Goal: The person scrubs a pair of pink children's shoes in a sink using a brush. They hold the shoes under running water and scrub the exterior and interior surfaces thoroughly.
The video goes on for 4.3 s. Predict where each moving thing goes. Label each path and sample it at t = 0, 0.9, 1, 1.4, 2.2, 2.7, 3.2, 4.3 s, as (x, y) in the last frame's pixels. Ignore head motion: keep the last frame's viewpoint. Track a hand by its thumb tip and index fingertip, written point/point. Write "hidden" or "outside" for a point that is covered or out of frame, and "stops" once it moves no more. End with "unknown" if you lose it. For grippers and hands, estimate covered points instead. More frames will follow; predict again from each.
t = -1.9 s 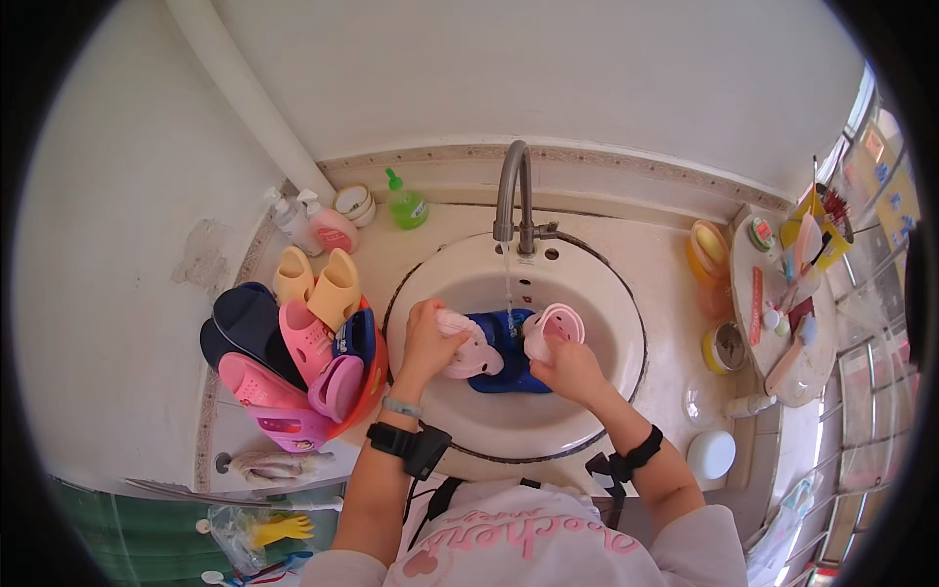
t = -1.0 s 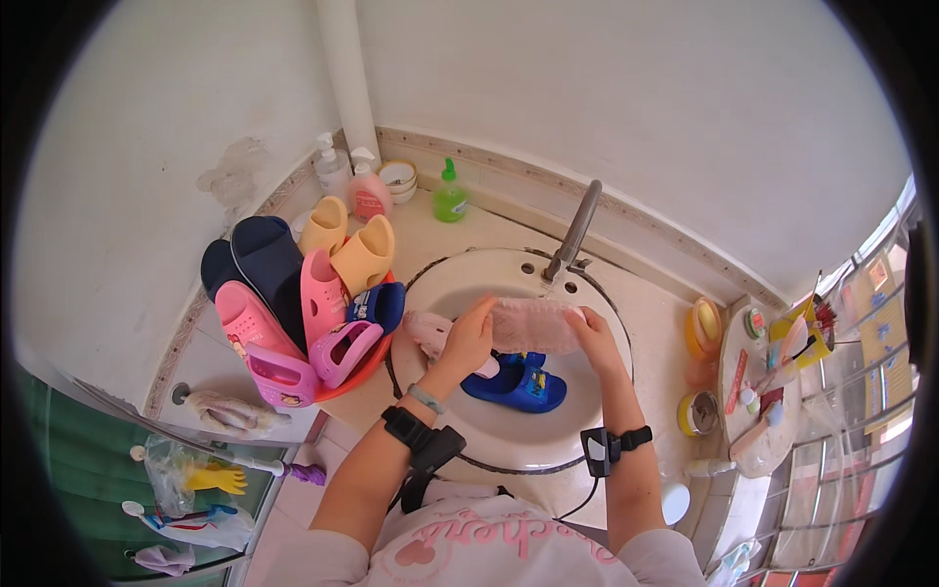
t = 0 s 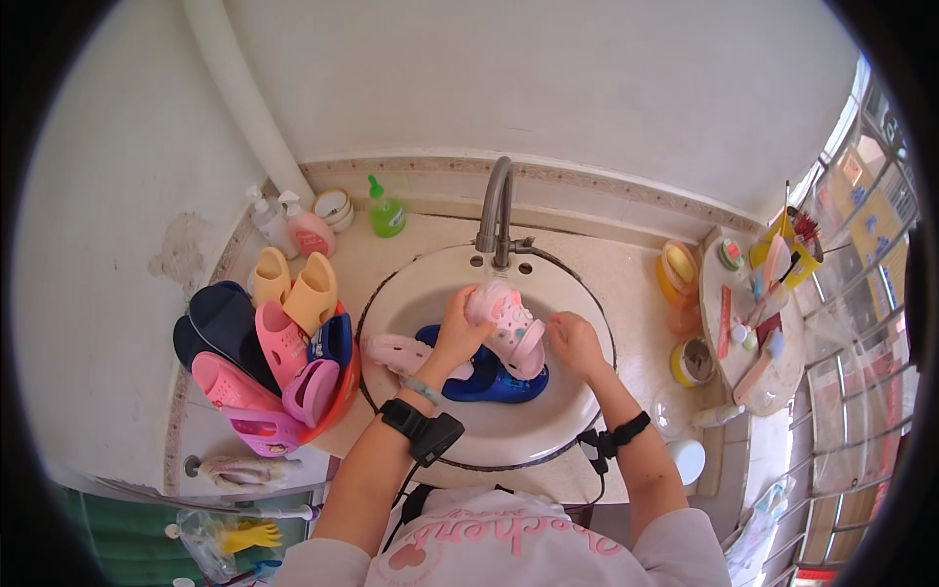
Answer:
light pink children's clog: (508, 327) (507, 333) (515, 332) (508, 350) (509, 351) (497, 354) (494, 340) (494, 340)
wooden scrub brush: (761, 364) (761, 364) (761, 364) (761, 364) (765, 354) (795, 309) (444, 307) (388, 225)
left hand: (491, 326)/(476, 286) (499, 323)/(491, 297) (504, 325)/(500, 299) (474, 362)/(473, 342) (483, 365)/(485, 349) (479, 365)/(479, 356) (375, 276)/(376, 276) (371, 216)/(376, 192)
right hand: (552, 329)/(552, 316) (530, 244)/(532, 236) (529, 240)/(530, 237) (532, 232)/(536, 224) (747, 360)/(764, 360) (770, 340)/(787, 329) (449, 344)/(458, 314) (383, 248)/(392, 230)

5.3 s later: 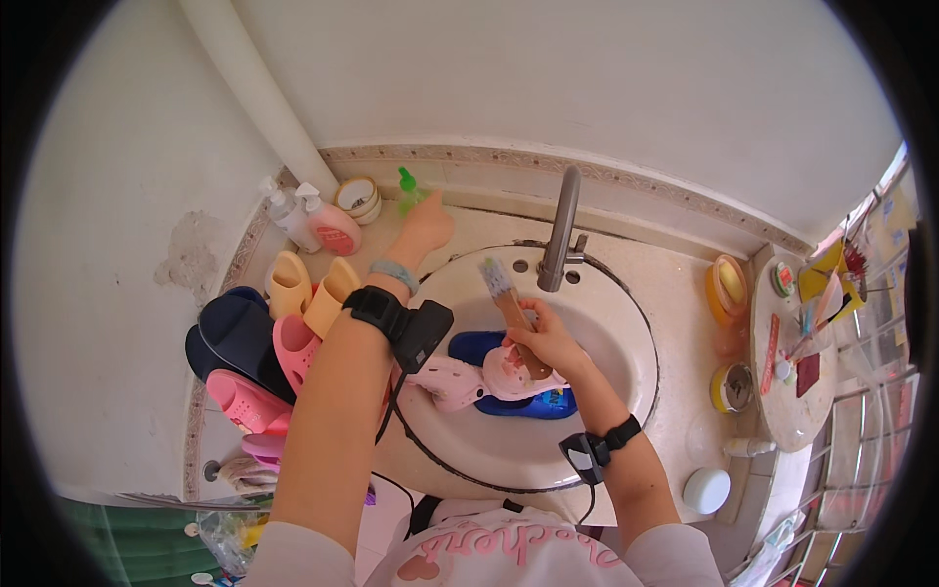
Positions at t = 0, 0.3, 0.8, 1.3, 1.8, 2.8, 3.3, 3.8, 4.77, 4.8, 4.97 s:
light pink children's clog: (516, 373) (536, 377) (553, 373) (556, 368) (546, 367) (542, 372) (534, 375) (539, 367) (541, 362) stops
wooden scrub brush: (509, 305) (588, 358) (559, 384) (541, 380) (577, 381) (552, 372) (521, 390) (553, 396) (549, 395) (560, 402) (533, 381)
left hand: (444, 214)/(434, 190) (501, 374)/(495, 320) (522, 394)/(514, 354) (516, 391)/(511, 349) (517, 388)/(510, 345) (506, 364)/(504, 333) (483, 328)/(509, 330) (519, 326)/(531, 328) (518, 336)/(521, 332) stops
right hand: (511, 329)/(515, 304) (591, 390)/(592, 370) (557, 422)/(564, 401) (528, 418)/(535, 392) (556, 410)/(565, 389) (547, 406)/(549, 384) (535, 424)/(535, 403) (546, 427)/(556, 408) (543, 422)/(550, 403) (550, 424)/(557, 406) (533, 419)/(542, 399)

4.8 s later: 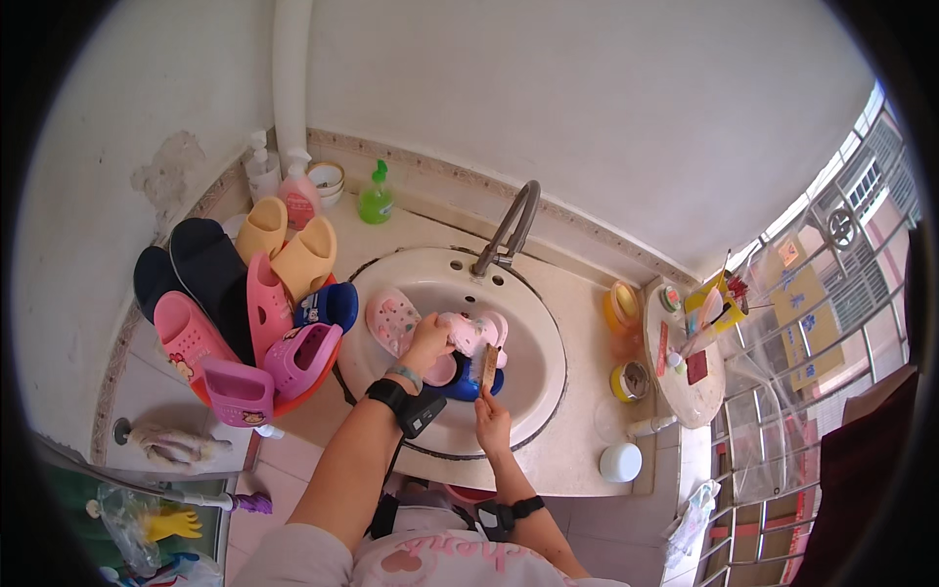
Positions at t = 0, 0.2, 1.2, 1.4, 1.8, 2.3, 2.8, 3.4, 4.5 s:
light pink children's clog: (474, 335) (469, 333) (466, 330) (470, 331) (470, 334) (466, 331) (466, 329) (475, 339) (479, 353)
wooden scrub brush: (489, 373) (464, 353) (462, 356) (488, 366) (484, 359) (469, 358) (467, 358) (466, 343) (478, 345)
left hand: (448, 319)/(449, 319) (443, 320)/(442, 320) (431, 314)/(428, 306) (439, 316)/(436, 307) (440, 316)/(434, 307) (432, 317)/(428, 308) (431, 313)/(426, 301) (444, 342)/(438, 305) (456, 372)/(450, 339)
right hand: (477, 397)/(482, 381) (461, 392)/(469, 375) (446, 385)/(452, 375) (471, 385)/(478, 373) (468, 385)/(475, 369) (454, 386)/(466, 369) (448, 375)/(451, 366) (463, 380)/(466, 357) (485, 378)/(487, 361)

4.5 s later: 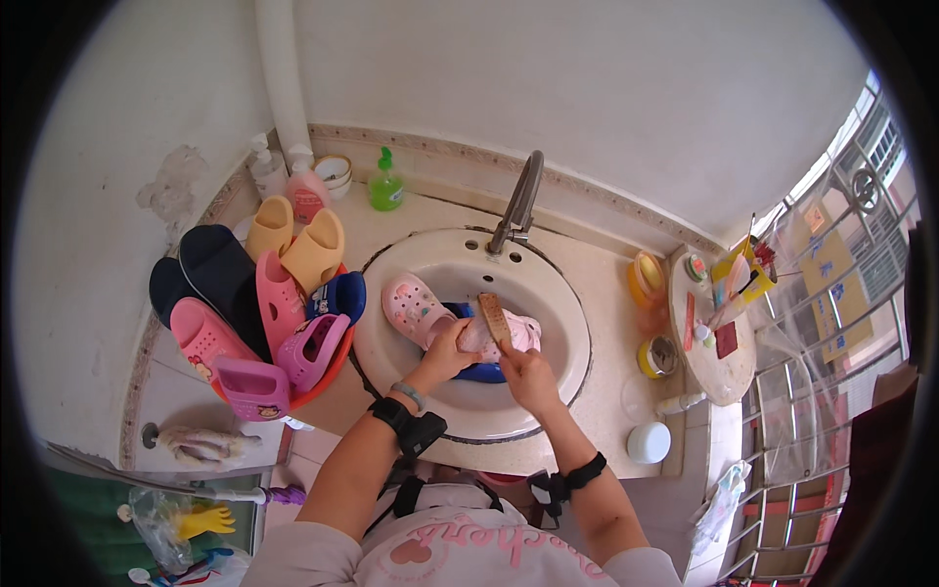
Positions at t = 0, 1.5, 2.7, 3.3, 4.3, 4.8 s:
light pink children's clog: (500, 336) (502, 348) (498, 344) (497, 352) (480, 343) (484, 339)
wooden scrub brush: (497, 327) (481, 347) (491, 351) (506, 344) (515, 338) (482, 350)
left hand: (478, 356)/(471, 323) (465, 369)/(463, 340) (467, 373)/(461, 334) (467, 382)/(463, 342) (467, 382)/(448, 333) (467, 383)/(446, 334)
right hand: (506, 361)/(508, 343) (487, 386)/(488, 364) (490, 390)/(493, 370) (510, 376)/(513, 356) (513, 373)/(516, 350) (488, 392)/(489, 370)

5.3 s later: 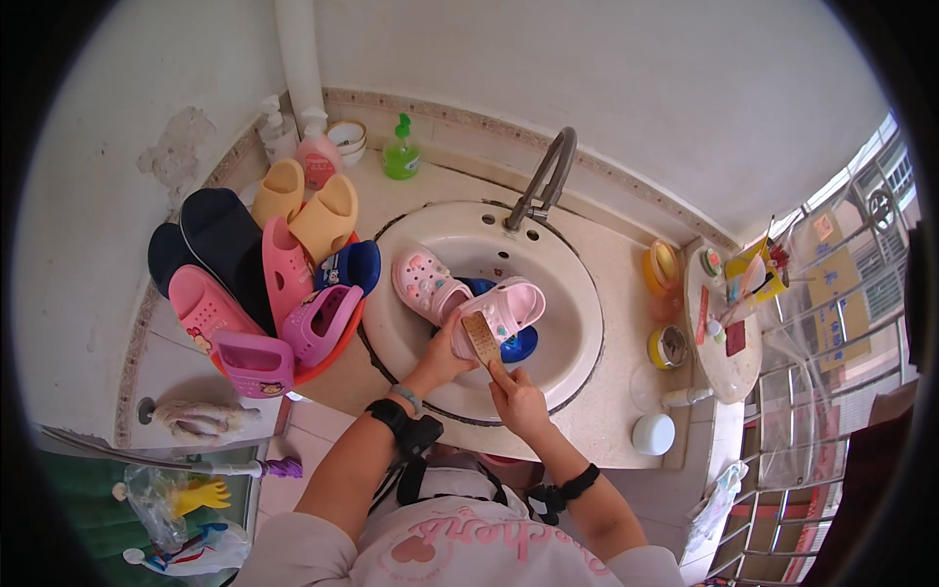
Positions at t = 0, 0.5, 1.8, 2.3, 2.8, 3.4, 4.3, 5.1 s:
wooden scrub brush: (486, 345) (490, 347) (510, 335) (538, 338) (522, 328) (519, 353) (466, 327) (501, 316)
right hand: (494, 387)/(493, 364) (502, 387)/(499, 365) (513, 377)/(513, 354) (533, 377)/(538, 355) (521, 371)/(524, 347) (530, 393)/(530, 371) (490, 366)/(484, 344) (509, 355)/(508, 334)

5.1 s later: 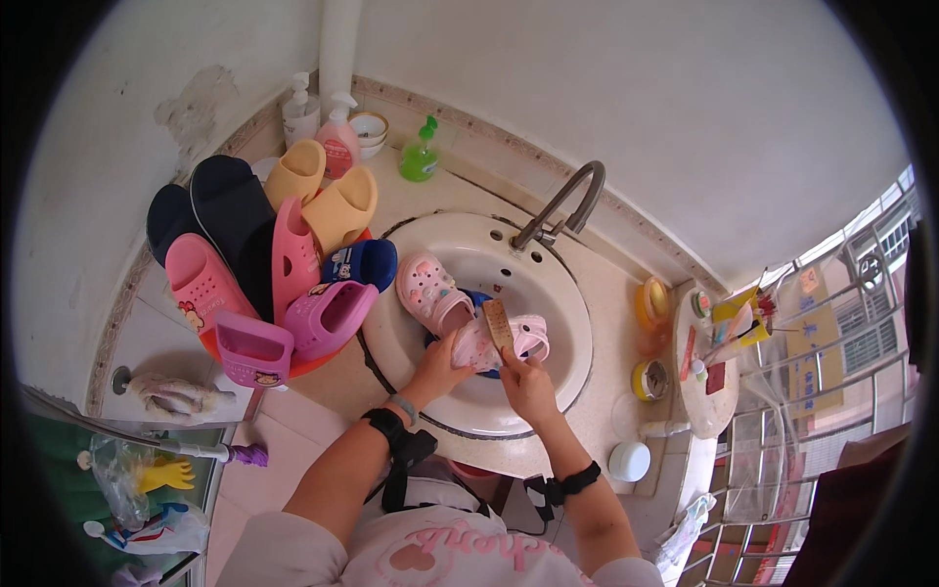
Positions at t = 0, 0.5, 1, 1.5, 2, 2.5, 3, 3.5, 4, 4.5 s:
light pink children's clog: (500, 342) (505, 347) (496, 334) (492, 339) (488, 336) (488, 342) (485, 344) (492, 351) (501, 367) (500, 366)
wooden scrub brush: (500, 332) (490, 346) (512, 338) (512, 347) (556, 338) (543, 350) (555, 371) (520, 381) (549, 360) (544, 360)
left hand: (473, 370)/(463, 328) (466, 366)/(458, 334) (469, 358)/(453, 317) (469, 356)/(454, 323) (457, 341)/(453, 336) (463, 355)/(449, 334) (462, 362)/(446, 331) (476, 350)/(455, 343) (508, 378)/(492, 333) (498, 385)/(487, 346)
right hand: (504, 371)/(505, 350) (495, 385)/(498, 365) (509, 374)/(513, 356) (510, 384)/(516, 364) (540, 367)/(549, 352) (541, 379)/(539, 365) (562, 377)/(547, 370) (531, 413)/(522, 401) (541, 393)/(544, 375) (541, 390)/(544, 375)

